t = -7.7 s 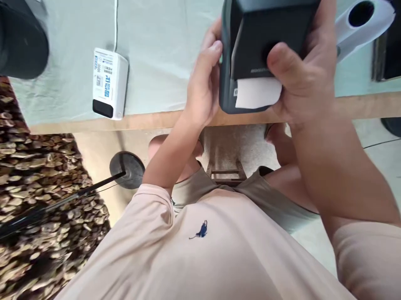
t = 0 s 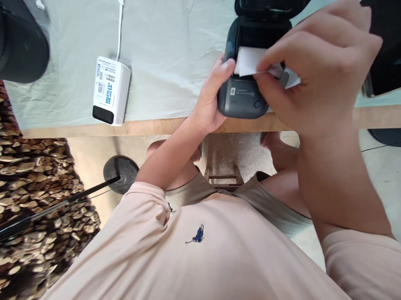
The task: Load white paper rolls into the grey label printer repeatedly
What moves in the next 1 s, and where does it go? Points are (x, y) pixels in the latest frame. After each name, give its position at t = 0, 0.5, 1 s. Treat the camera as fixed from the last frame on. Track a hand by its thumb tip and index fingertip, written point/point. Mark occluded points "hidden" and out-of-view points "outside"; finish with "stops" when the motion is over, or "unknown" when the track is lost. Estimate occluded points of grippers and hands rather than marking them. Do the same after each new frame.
white paper roll with wide black core: (257, 62) (257, 69) (258, 73)
left hand: (232, 63)/(250, 57) (245, 89)/(249, 58) (247, 96)/(246, 53)

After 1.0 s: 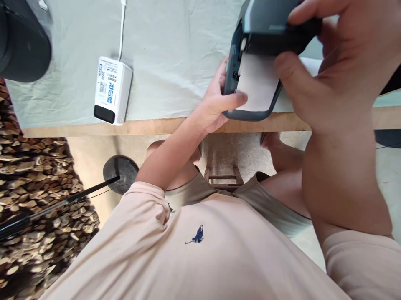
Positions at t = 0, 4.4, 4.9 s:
white paper roll with wide black core: (258, 73) hidden (345, 41)
left hand: (247, 96)/(247, 54) (234, 66)/(267, 65) (235, 66)/(259, 65)

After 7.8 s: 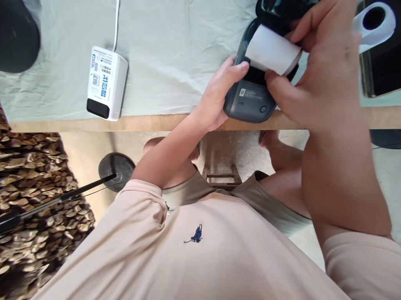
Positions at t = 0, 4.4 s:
white paper roll with narrow core: (273, 52) (353, 39)
left hand: (247, 65)/(261, 50) (235, 59)/(264, 61)
right hand: (289, 78)/(293, 35) (389, 16)/(334, 5)

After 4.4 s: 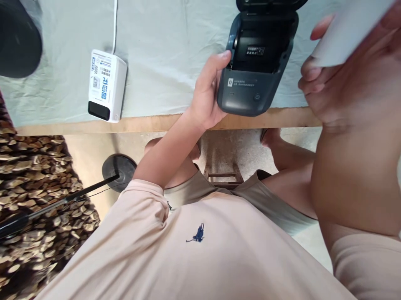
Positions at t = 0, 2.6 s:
grey label printer: (256, 65) (257, 74)
left hand: (231, 56)/(261, 57) (244, 64)/(253, 56)
right hand: (389, 5)/outside (283, 63)/outside

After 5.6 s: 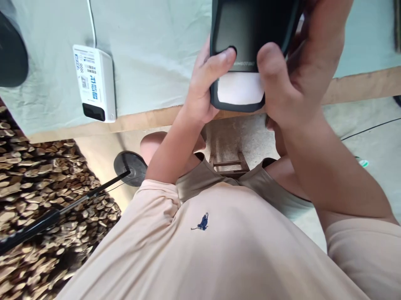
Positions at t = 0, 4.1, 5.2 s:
grey label printer: (249, 52) (240, 48) (248, 47)
white paper roll with narrow core: hidden (258, 14) (250, 53)
left hand: (232, 53)/(256, 48) (222, 40)/(238, 29) (232, 68)/(238, 33)
right hand: (286, 50)/outside (279, 27)/outside outside

